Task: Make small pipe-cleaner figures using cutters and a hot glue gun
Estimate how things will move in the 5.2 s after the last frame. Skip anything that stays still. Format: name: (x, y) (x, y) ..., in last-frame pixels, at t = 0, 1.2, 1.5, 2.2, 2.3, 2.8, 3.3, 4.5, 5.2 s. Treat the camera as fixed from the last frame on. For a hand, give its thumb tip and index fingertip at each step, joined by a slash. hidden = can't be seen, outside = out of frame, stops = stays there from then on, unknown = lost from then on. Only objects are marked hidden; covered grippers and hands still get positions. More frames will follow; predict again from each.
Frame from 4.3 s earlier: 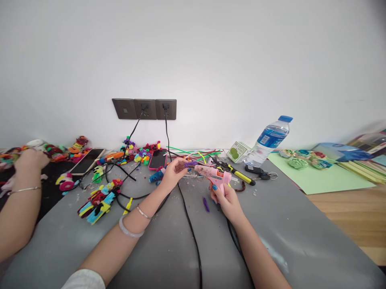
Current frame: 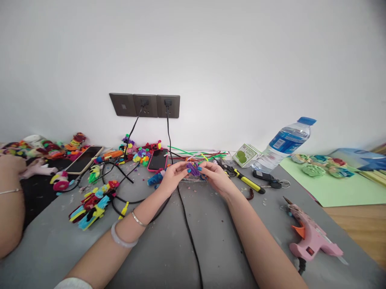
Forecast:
right hand: (196, 168)/(199, 171) (197, 169)/(196, 168) (197, 169)/(196, 169) (197, 170)/(196, 169) (197, 170)/(196, 169) (196, 170)/(196, 170) (201, 165)/(202, 163) (195, 170)/(193, 164) (195, 169)/(193, 163)

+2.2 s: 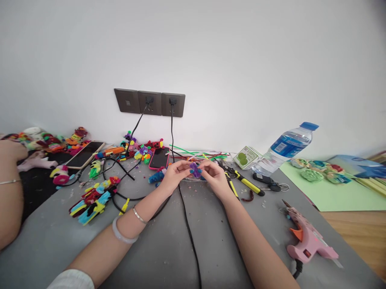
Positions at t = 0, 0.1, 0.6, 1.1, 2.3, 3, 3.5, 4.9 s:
right hand: (199, 169)/(199, 169) (199, 169)/(199, 169) (199, 169)/(199, 169) (204, 165)/(204, 163) (197, 169)/(195, 163) stops

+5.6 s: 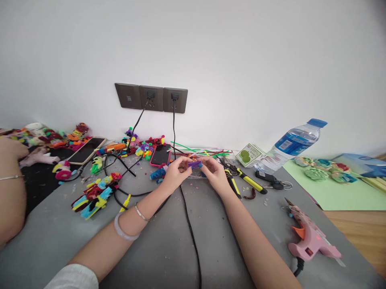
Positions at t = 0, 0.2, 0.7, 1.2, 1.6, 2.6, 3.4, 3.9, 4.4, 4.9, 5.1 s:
purple pipe-cleaner figure: (195, 165) (194, 163) (195, 163) (195, 164) (195, 164) (196, 167) (197, 169) (196, 162) (188, 155) stops
left hand: (191, 169)/(193, 163) (190, 168)/(191, 161) (191, 167)/(191, 162) (191, 166)/(192, 163) (189, 159)/(192, 161) (193, 170)/(196, 164) (195, 171)/(197, 167) (193, 167)/(191, 155) (187, 159)/(185, 152) (186, 160)/(186, 155) (187, 161)/(187, 156)
right hand: (199, 164)/(197, 161) (199, 164)/(197, 160) (200, 164)/(199, 160) (200, 163)/(198, 162) (202, 161)/(200, 162) (198, 166)/(198, 168) (199, 168)/(200, 168) (198, 160)/(198, 160) (191, 155)/(191, 152) stops

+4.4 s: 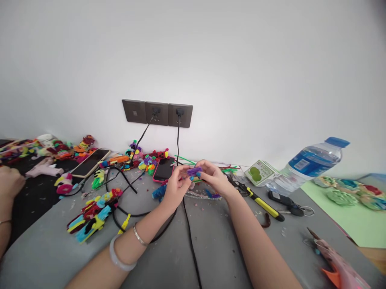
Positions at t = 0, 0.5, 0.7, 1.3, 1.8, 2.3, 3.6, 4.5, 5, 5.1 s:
left hand: (192, 177)/(190, 168) (191, 177)/(192, 172) (192, 179)/(192, 173) (193, 179)/(194, 174) (193, 178)/(193, 174) (194, 179)/(193, 175) stops

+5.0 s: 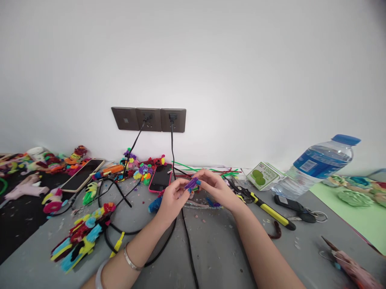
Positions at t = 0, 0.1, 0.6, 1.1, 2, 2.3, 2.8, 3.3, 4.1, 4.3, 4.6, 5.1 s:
left hand: (193, 189)/(193, 186) (193, 189)/(193, 186) (193, 189)/(193, 185) (193, 189)/(193, 185) (186, 184)/(188, 178) (189, 186)/(188, 179) (189, 188)/(188, 180) (190, 189)/(191, 185) (193, 191)/(193, 183) (191, 189)/(191, 183) stops

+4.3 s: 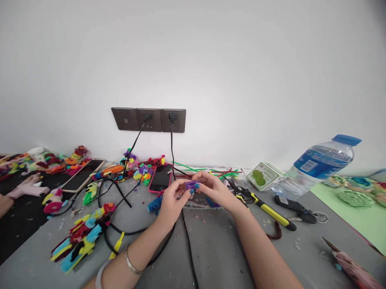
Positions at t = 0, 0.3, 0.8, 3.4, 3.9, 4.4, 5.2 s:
pink hot glue gun: (355, 271) (355, 271) (355, 271) (355, 271) (371, 260) outside (240, 204)

